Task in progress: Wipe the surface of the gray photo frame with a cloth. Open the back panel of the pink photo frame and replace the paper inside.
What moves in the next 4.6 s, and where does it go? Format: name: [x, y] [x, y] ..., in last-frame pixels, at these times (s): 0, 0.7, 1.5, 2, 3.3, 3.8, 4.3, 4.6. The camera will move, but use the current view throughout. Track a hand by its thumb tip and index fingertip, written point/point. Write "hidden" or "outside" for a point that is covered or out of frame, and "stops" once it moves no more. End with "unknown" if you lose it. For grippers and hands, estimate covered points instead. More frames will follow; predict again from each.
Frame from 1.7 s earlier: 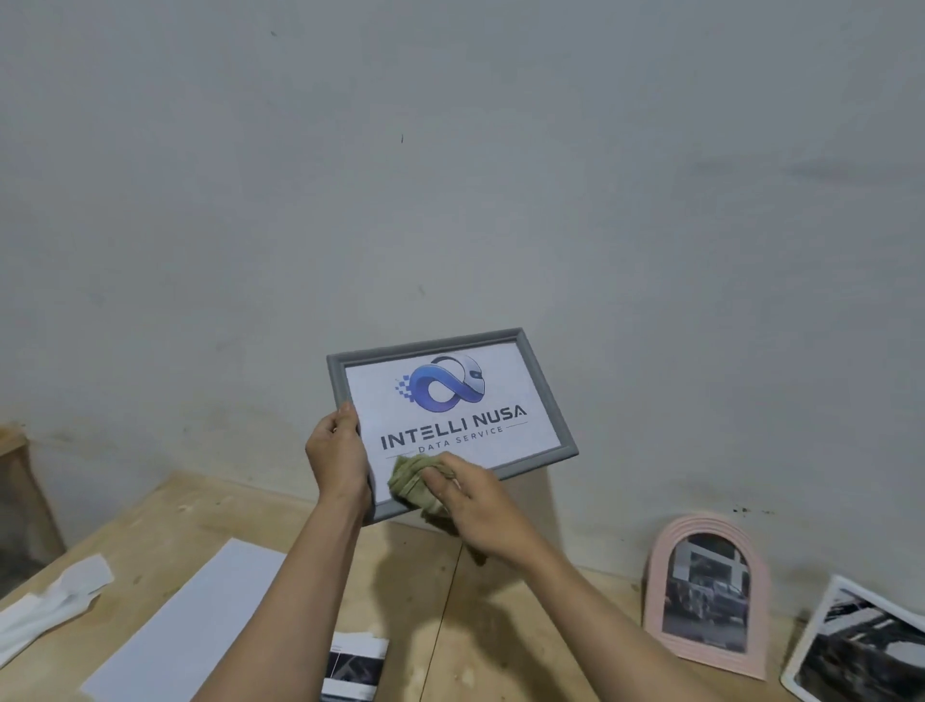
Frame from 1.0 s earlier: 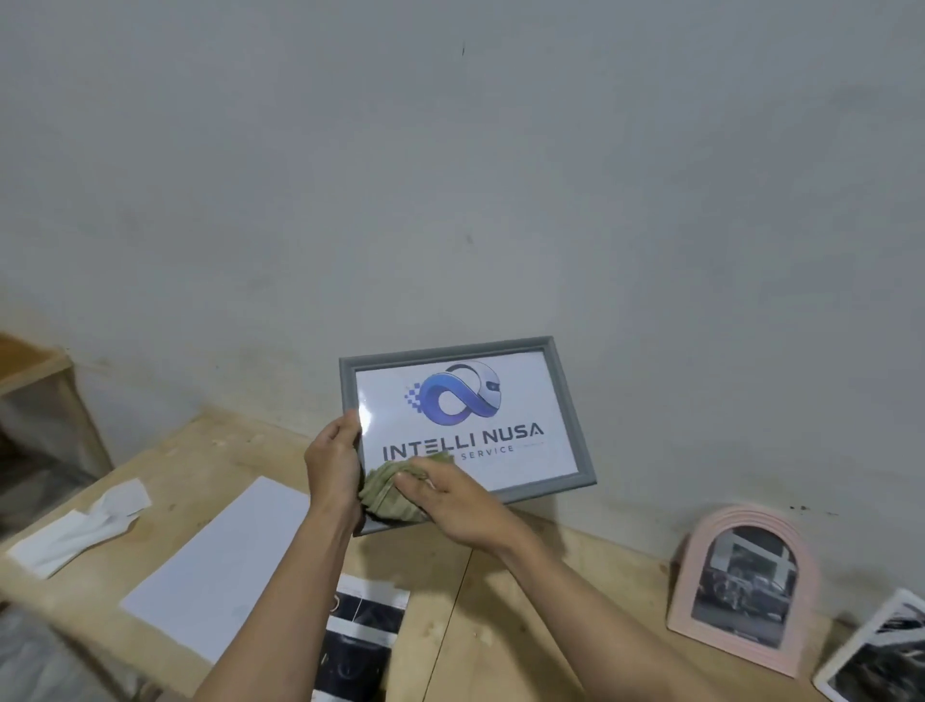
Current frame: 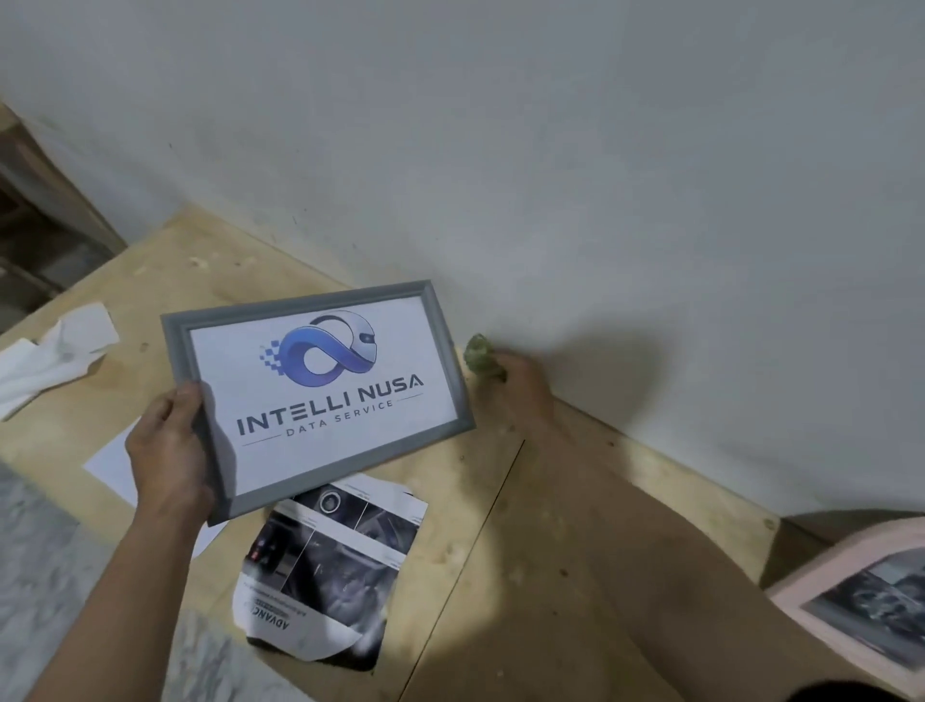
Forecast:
gray photo frame: [321, 394] [325, 419] [415, 443] [671, 458] [674, 465] stops
green cloth: [484, 358] [462, 369] [462, 382] [462, 390] stops
pink arched photo frame: [874, 605] [874, 605] [874, 605] [874, 605] [874, 605] [894, 592] [873, 590] outside
car picture paper with white back: [882, 606] [882, 606] [882, 606] [882, 606] [882, 606] [908, 600] [896, 604] outside
left hand: [199, 378]/[211, 397] [206, 402]/[219, 410] [282, 408]/[295, 418] [543, 408]/[556, 379] [665, 464]/[662, 427] [905, 587]/[893, 548] [894, 550]/[896, 550] outside
right hand: [488, 374]/[478, 374] [481, 389]/[475, 381] [553, 431]/[541, 424] [798, 527]/[799, 524] [815, 596]/[840, 563] outside outside outside

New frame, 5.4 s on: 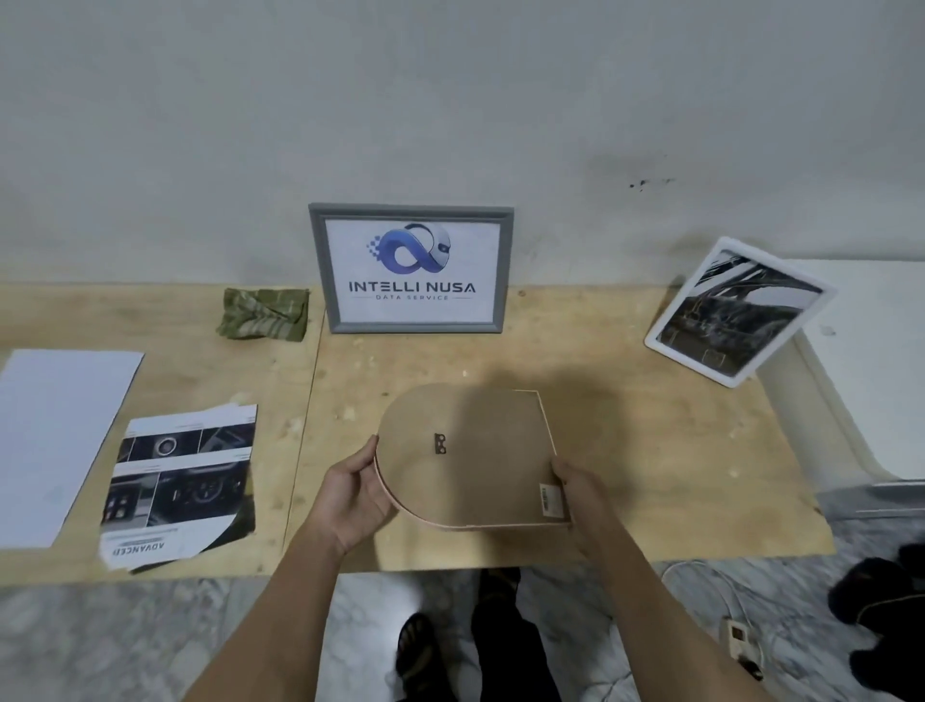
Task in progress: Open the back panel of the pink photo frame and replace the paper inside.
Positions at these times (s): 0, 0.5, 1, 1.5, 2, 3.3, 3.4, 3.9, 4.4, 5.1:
pink arched photo frame: [470, 456] [467, 466] [472, 477] [458, 480] stops
brown arched back panel: [470, 456] [462, 461] [446, 451] [585, 458] [653, 471] [644, 472] stops
car picture paper with white back: hidden hidden [480, 487] [480, 487] [480, 487] [486, 467] [492, 461] [440, 424] [143, 407] [22, 470]
left hand: [393, 442]/[413, 438] [388, 452]/[388, 464] [359, 452]/[366, 451] [495, 468]/[501, 480] [571, 456]/[577, 466] [408, 470]/[412, 472] [410, 472]/[417, 470] [366, 461]/[370, 465] [78, 481]/[83, 485] outside
right hand: [553, 459]/[538, 479] [542, 458]/[531, 471] [560, 477]/[545, 487] [670, 463]/[657, 474] [740, 489]/[729, 480] [553, 469]/[552, 473] [558, 466]/[553, 470] [504, 406]/[501, 408] [198, 357]/[189, 353] [111, 391]/[111, 394]

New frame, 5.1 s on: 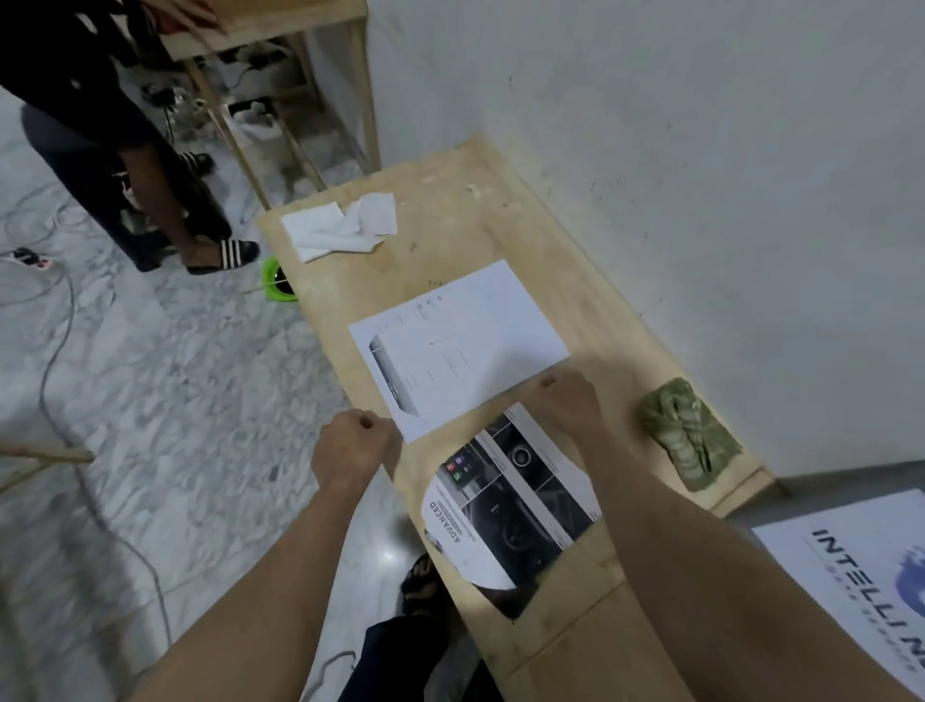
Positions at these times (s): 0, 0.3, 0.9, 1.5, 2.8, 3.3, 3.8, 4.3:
car brochure paper with dashboard pictures: [507, 496] [504, 498] [516, 508] [717, 700] outside outside stops
left hand: [370, 417]/[376, 444] [443, 511]/[437, 537] [450, 513]/[444, 524] [648, 648]/[648, 655] outside outside outside outside
right hand: [544, 389]/[545, 396] [559, 475]/[572, 462] [584, 497]/[583, 500] outside outside outside outside outside

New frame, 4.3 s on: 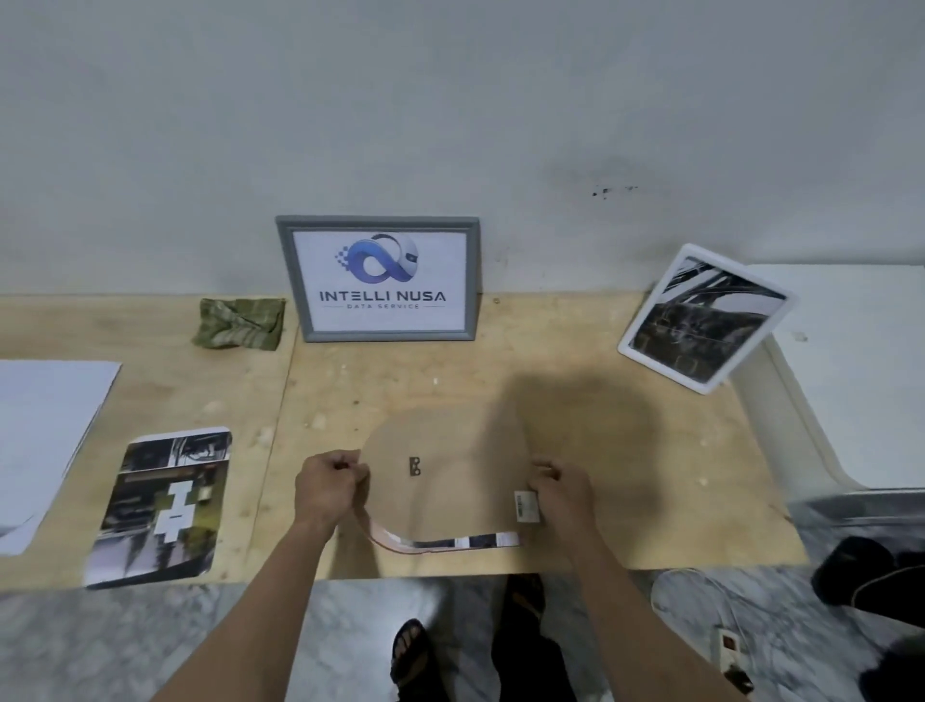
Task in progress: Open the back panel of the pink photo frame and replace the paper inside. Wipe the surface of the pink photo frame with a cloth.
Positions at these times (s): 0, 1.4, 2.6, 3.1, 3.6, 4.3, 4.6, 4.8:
pink arched photo frame: [438, 489] [442, 434] [386, 367] [288, 393] [180, 420] [177, 437] [176, 441] [186, 439]
brown arched back panel: [447, 469] [424, 439] hidden hidden hidden hidden hidden hidden
car brochure paper with dashboard pictures: [455, 541] hidden [341, 373] [223, 408] [120, 403] [127, 408] stops
left hand: [361, 475]/[371, 466] [372, 474]/[355, 438] [297, 358]/[301, 351] [152, 410]/[176, 403] [32, 419]/[55, 410] [48, 423]/[68, 417] [43, 424]/[64, 419] [53, 422]/[75, 417]
right hand: [535, 480]/[526, 460] [482, 491]/[497, 447] [338, 445]/[351, 424] [318, 353]/[332, 406] [213, 305]/[233, 315] [209, 326]/[213, 331] [226, 303]/[236, 306] [224, 306]/[244, 307]

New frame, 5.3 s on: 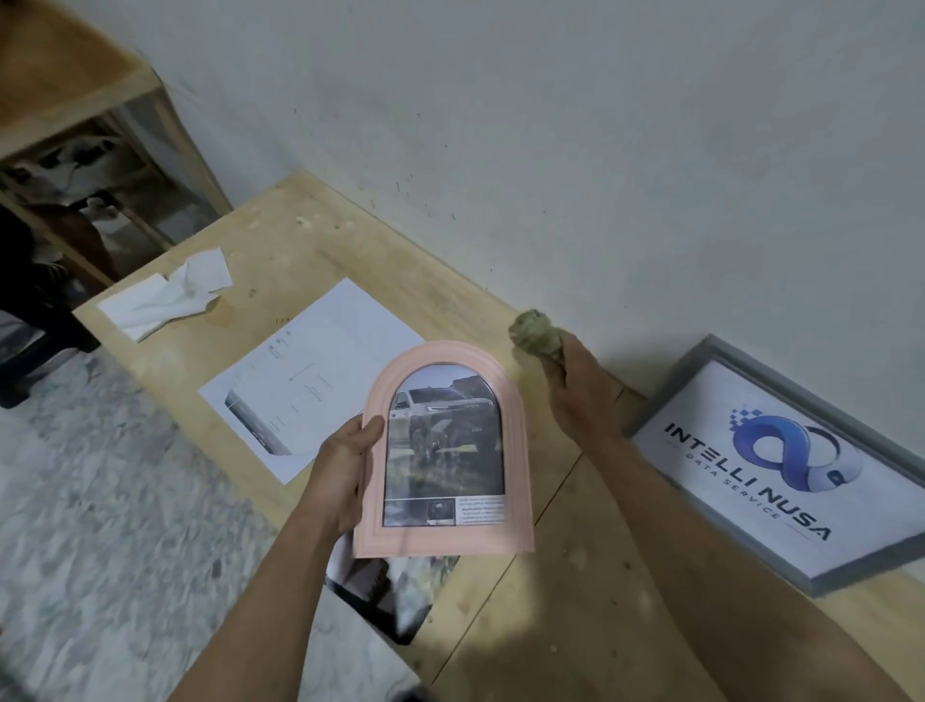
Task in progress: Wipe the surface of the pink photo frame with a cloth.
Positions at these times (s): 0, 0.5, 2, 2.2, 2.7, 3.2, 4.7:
green cloth: [535, 334] [528, 443] outside [716, 463] outside [797, 520] [896, 520]
pink arched photo frame: [444, 452] [449, 474] hidden hidden hidden hidden hidden
car brochure paper with dashboard pictures: [444, 447] [449, 469] hidden hidden hidden hidden hidden
left hand: [382, 420]/[396, 417] [335, 428]/[348, 395] unknown
right hand: [550, 348]/[539, 340] [557, 580]/[500, 540] unknown

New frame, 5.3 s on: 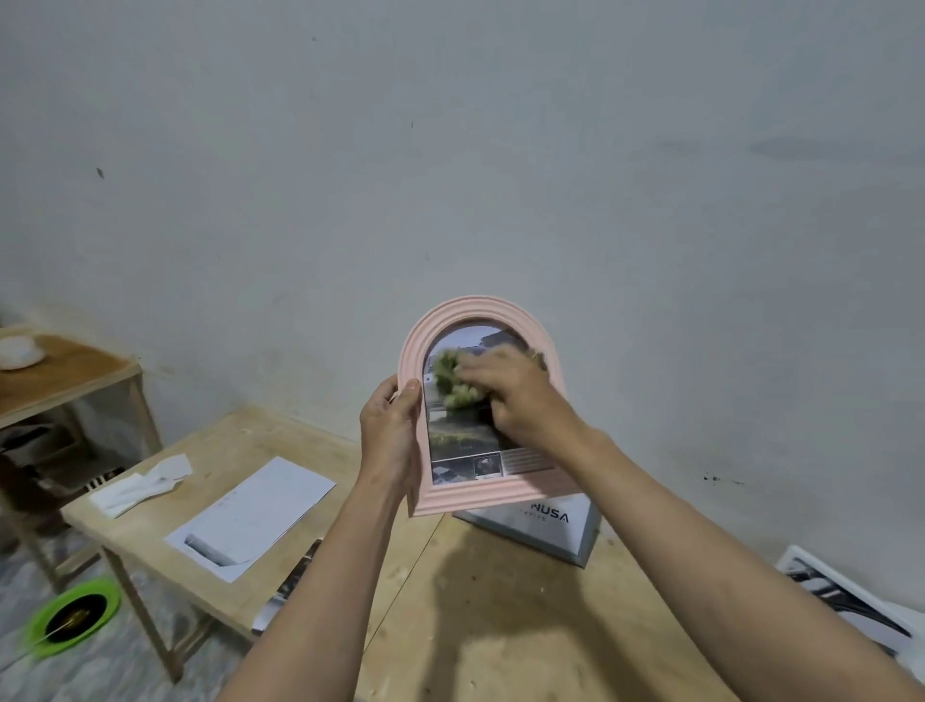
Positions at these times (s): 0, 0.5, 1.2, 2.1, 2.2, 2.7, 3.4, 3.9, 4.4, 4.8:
green cloth: [460, 378] [500, 366] [481, 368] [438, 467] [451, 360] [434, 477] [368, 503] [431, 442] [458, 498] [458, 498]
pink arched photo frame: [483, 405] [475, 404] [502, 429] [451, 433] [454, 433] [422, 426] [371, 449] [328, 455] [330, 460] [365, 460]
car brochure paper with dashboard pictures: [481, 402] [475, 402] [502, 424] [451, 429] [454, 428] [420, 422] [370, 444] [328, 452] [329, 457] [364, 457]
left hand: [416, 387]/[427, 383] [407, 377]/[418, 370] [434, 406]/[446, 404] [386, 410]/[397, 405] [392, 405]/[400, 399] [358, 408]/[368, 403] [319, 440]/[328, 436] [289, 444]/[296, 443] [288, 452]/[290, 455] [322, 456]/[331, 449]
right hand: [506, 396]/[462, 375] [534, 386]/[508, 374] [522, 386]/[479, 363] [472, 450]/[430, 441] [500, 385]/[456, 356] [472, 466]/[431, 457] [397, 483]/[360, 475] [415, 426]/[409, 412] [403, 460]/[401, 469] [441, 461]/[417, 466]

